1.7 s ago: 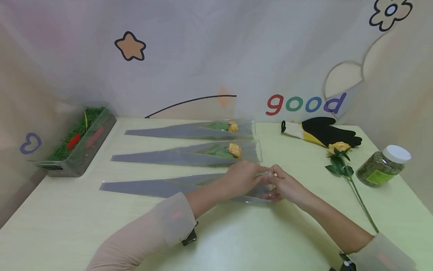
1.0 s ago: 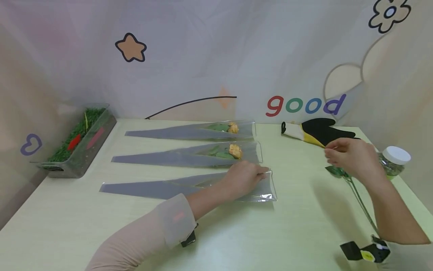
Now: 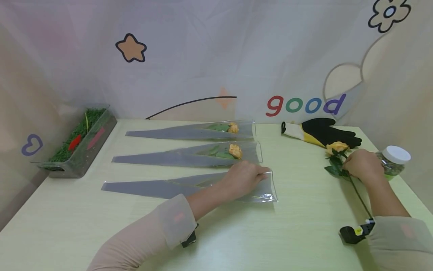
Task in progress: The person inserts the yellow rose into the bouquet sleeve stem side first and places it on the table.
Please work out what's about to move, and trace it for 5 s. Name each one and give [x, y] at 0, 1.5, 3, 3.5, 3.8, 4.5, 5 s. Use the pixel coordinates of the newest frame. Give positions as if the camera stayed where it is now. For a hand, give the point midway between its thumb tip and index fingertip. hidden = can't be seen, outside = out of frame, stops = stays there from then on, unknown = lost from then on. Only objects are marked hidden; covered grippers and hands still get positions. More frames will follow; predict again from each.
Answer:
yellow rose with leafy stem: [346, 169] [371, 125] [318, 151] [302, 152] [295, 153] [284, 156] [280, 156]
grey and clear bouquet sleeve: [193, 186] [192, 183] [192, 180] [192, 180] stops
left hand: [268, 171] [266, 167] [267, 159] [268, 157] [268, 156] [268, 153] [269, 150]
right hand: [339, 165] [365, 121] [315, 147] [297, 150] [293, 150] [281, 152] [279, 152]

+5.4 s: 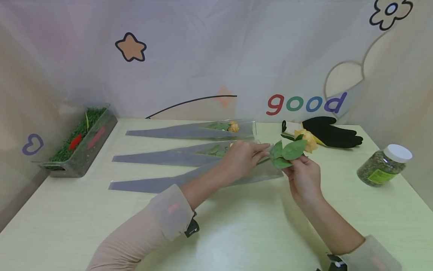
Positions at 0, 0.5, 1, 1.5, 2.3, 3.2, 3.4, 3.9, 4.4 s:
yellow rose with leafy stem: [279, 155] [279, 156] [274, 158] [275, 158] [275, 159] [270, 160] [269, 160] [266, 162] [262, 162]
grey and clear bouquet sleeve: [194, 175] [194, 177] [194, 176] [193, 180] [211, 194] [194, 178] stops
right hand: [283, 149] [285, 147] [282, 149] [283, 148] [291, 143] [291, 144] [292, 144] [289, 143] [284, 145]

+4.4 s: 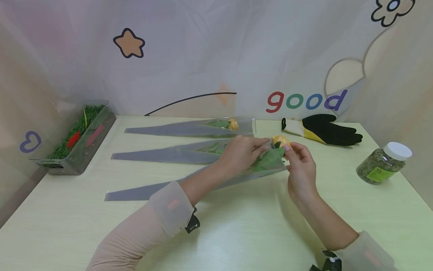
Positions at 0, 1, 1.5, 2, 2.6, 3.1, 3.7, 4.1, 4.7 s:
yellow rose with leafy stem: [261, 160] [256, 160] [253, 162] [249, 165] [249, 164] [248, 165] [244, 168] [242, 170] [236, 172]
grey and clear bouquet sleeve: [194, 176] [190, 169] [190, 171] [189, 168] [190, 166] [190, 168] stops
left hand: [269, 144] [265, 141] [267, 141] [267, 141] [266, 141] [267, 142] [266, 144] [267, 147] [251, 154]
right hand: [284, 143] [275, 146] [271, 147] [269, 147] [263, 145] [266, 145] [261, 151] [266, 152] [267, 155]

